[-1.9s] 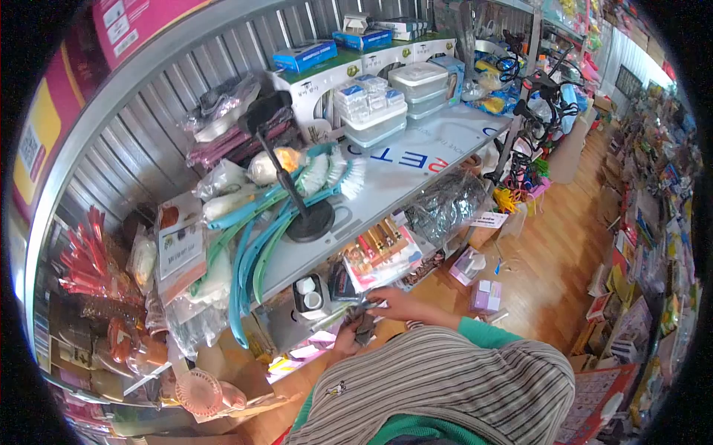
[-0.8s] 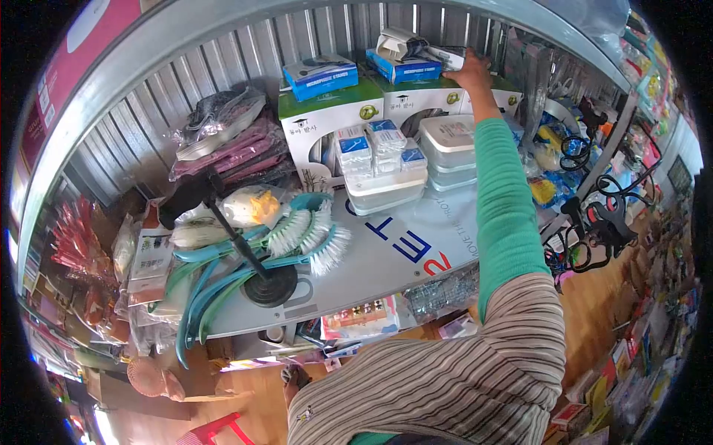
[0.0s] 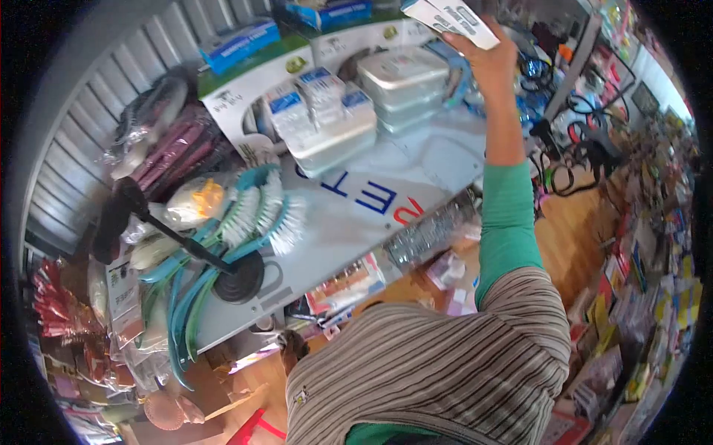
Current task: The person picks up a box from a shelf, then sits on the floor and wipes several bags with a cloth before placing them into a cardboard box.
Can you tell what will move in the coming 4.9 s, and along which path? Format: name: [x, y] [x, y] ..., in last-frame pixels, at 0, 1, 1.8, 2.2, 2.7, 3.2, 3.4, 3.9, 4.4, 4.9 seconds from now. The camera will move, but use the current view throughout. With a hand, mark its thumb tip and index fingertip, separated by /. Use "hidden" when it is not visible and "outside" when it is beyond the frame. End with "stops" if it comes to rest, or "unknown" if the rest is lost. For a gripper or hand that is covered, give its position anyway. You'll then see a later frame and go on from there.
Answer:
grey cleaning cloth: [292, 343] [297, 349] [309, 380] [298, 369] [301, 354] [298, 351] [305, 360] [301, 359] hidden hidden
white phone stand box: [451, 20] [462, 134] [450, 144] [444, 148] stops
blue microphone stand box: [329, 11] [329, 11] [312, 14] [335, 16] [433, 130] [360, 209] [350, 210] stops
small white and navy box: outside outside outside outside [454, 91] [362, 184] [347, 187] [333, 191] [346, 185] [412, 168]
left hand: [290, 338]/[291, 337] [297, 343]/[297, 341] [309, 376]/[307, 375] [297, 363]/[293, 361] [304, 350]/[299, 347] [301, 347]/[296, 343] [307, 355]/[303, 353] [300, 353]/[296, 351] unknown
right hand: [449, 37]/[465, 20] [452, 122]/[484, 83] [310, 20]/outside [348, 21]/outside [457, 155]/[486, 90] [362, 233]/[397, 172] [352, 239]/[385, 175] [359, 207]/[352, 145] [362, 200]/[345, 161] [414, 189]/[419, 150]

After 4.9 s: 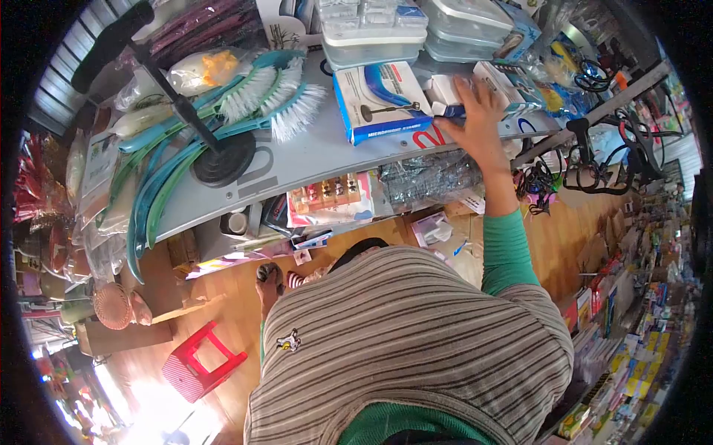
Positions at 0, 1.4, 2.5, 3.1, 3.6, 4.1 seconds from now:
grey cleaning cloth: hidden [266, 303] [265, 291] [238, 256] [276, 260] [299, 331]
right hand: [443, 118]/[462, 81] outside [529, 100]/[549, 80] [421, 326]/[429, 327] [346, 401]/[349, 404] [300, 390]/[304, 387]

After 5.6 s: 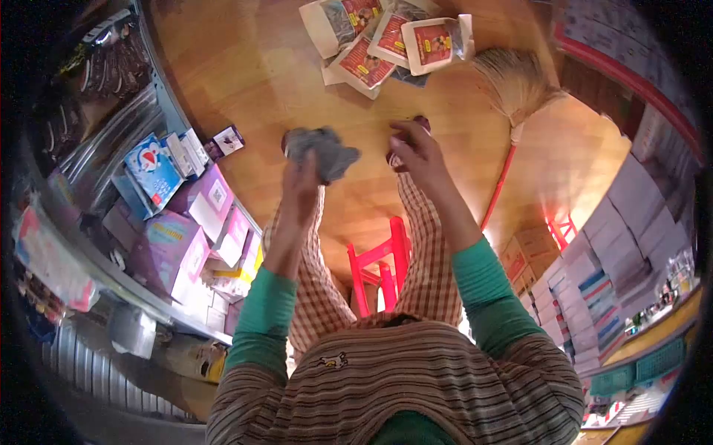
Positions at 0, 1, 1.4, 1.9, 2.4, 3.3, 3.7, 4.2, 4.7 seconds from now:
grey cleaning cloth: [322, 154] [425, 29] [459, 49] [488, 44] [485, 50] [456, 60] [484, 78] [416, 72] [478, 75]
kraft pouch with red label: [436, 44] [436, 44] [436, 44] [436, 44] [443, 45] [415, 59] [453, 44] [439, 75] [424, 59]
left hand: [315, 152]/[324, 140] [301, 83]/[295, 60] [309, 120]/[299, 93] [341, 97]/[337, 84] [436, 35]/[431, 23] [392, 57]/[395, 47] [416, 37]/[421, 36] [411, 70]/[416, 69] [397, 62]/[389, 57]
right hand: [392, 143]/[393, 133] [435, 27]/[435, 18] [461, 49]/[465, 40] [493, 45]/[498, 43] [489, 54]/[492, 53] [473, 59]/[465, 51] [478, 79]/[490, 71] [410, 91]/[417, 72] [472, 77]/[479, 70]

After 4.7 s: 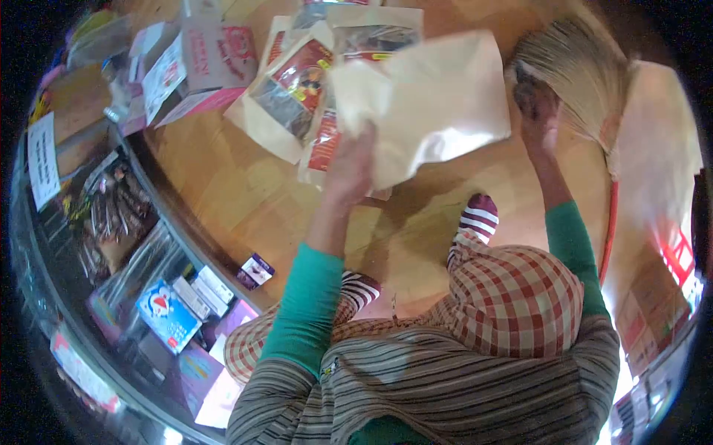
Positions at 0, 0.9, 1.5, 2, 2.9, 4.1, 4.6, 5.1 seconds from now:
grey cleaning cloth: [526, 89] [479, 75] [518, 105] [495, 91] [496, 83] [525, 49] [407, 135] [476, 59]
kraft pouch with red label: [423, 103] [231, 194] [249, 199] stops
kraft pouch with red label: [373, 33] [373, 33] [383, 71] [375, 70] [396, 74] [441, 57] [450, 117] [428, 117]
left hand: [368, 134]/[365, 128] [237, 203]/[215, 194] [357, 108]/[336, 93] [360, 121]/[331, 97] [399, 112]/[385, 97] [413, 126]/[407, 101] [393, 134]/[413, 131] [398, 133]/[413, 134]
right hand: [519, 99]/[522, 81] [490, 60]/[486, 56] [533, 98]/[529, 95] [508, 85]/[506, 83] [510, 83]/[508, 78] [492, 70]/[489, 37] [418, 192]/[403, 154] [480, 86]/[475, 64]

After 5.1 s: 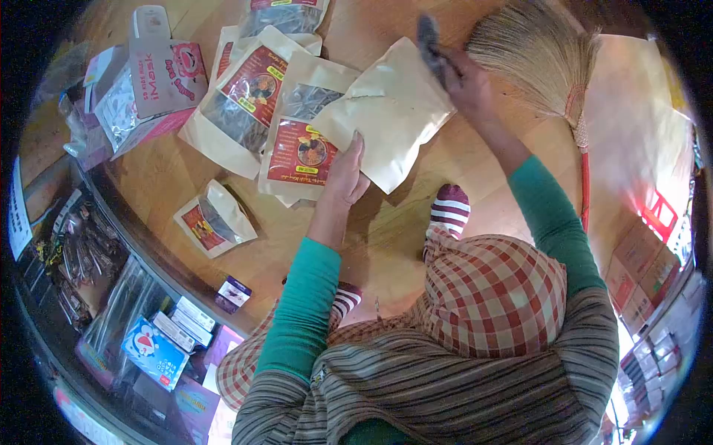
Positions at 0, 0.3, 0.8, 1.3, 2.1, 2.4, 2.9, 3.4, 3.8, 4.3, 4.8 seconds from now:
grey cleaning cloth: [431, 48] [355, 83] [349, 99] [350, 73] [393, 77] [447, 62] [457, 55] [446, 64] [452, 71] [454, 68] [346, 143]
kraft pouch with red label: [387, 113] [400, 121] [411, 124] [391, 120] [388, 119] [386, 113] [158, 210] [204, 221] stops
kraft pouch with red label: [302, 131] [302, 131] [302, 131] [302, 131] [302, 131] [302, 131] [302, 131] [302, 131] [302, 131] [322, 126] [371, 118]
left hand: [357, 134]/[372, 133] [370, 143]/[371, 133] [374, 140]/[376, 128] [358, 131]/[366, 127] [349, 130]/[376, 123] [333, 127]/[365, 124] [151, 273]/[150, 245] [223, 212]/[190, 215] [221, 173]/[193, 180] [299, 149]/[273, 146] [349, 144]/[351, 138]
right hand: [437, 75]/[431, 53] [383, 111]/[371, 97] [388, 121]/[373, 109] [372, 102]/[358, 88] [406, 114]/[400, 95] [443, 82]/[443, 67] [460, 61]/[462, 51] [449, 71]/[451, 62] [455, 78]/[456, 68] [462, 79]/[464, 71] [378, 183]/[357, 155]

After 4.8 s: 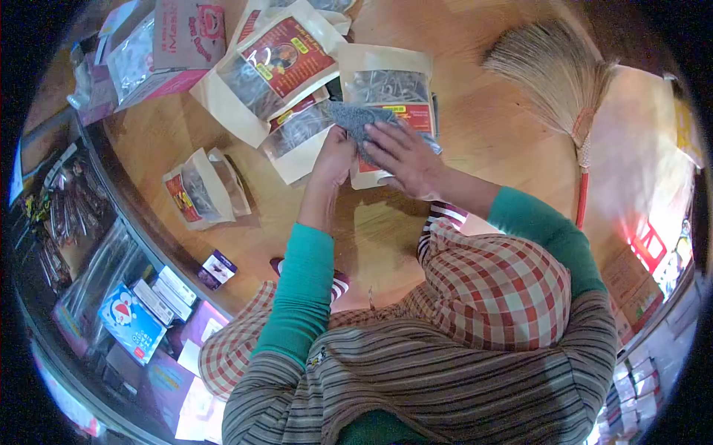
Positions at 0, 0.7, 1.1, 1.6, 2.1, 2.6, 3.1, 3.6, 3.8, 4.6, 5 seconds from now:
grey cleaning cloth: [362, 125] [466, 71] [471, 96] [407, 57] [399, 60] [467, 65] [439, 60] [444, 70] [447, 72] [453, 74] [311, 126]
kraft pouch with red label: [388, 106] [388, 105] [393, 99] [382, 91] [378, 109] [214, 88] [113, 238] [184, 190] [187, 185] stops
kraft pouch with red label: [271, 71] [271, 71] [271, 71] [271, 71] [271, 71] [271, 71] [271, 71] [271, 71] [271, 71] [278, 73] [378, 75]
left hand: [363, 126]/[366, 122] [356, 134]/[363, 121] [360, 128]/[369, 118] [319, 87]/[369, 72] [370, 122]/[376, 106] [183, 185]/[175, 171] [112, 264]/[103, 259] [225, 180]/[195, 177] [224, 175]/[195, 177] [252, 111]/[249, 109] [339, 136]/[327, 120]
right hand: [388, 168]/[371, 137] [478, 39]/[450, 39] [451, 45]/[438, 47] [443, 109]/[429, 77] [417, 87]/[409, 67] [477, 61]/[475, 57] [448, 60]/[447, 56] [453, 71]/[453, 67] [453, 75]/[451, 73] [464, 78]/[463, 75] [354, 165]/[331, 137]

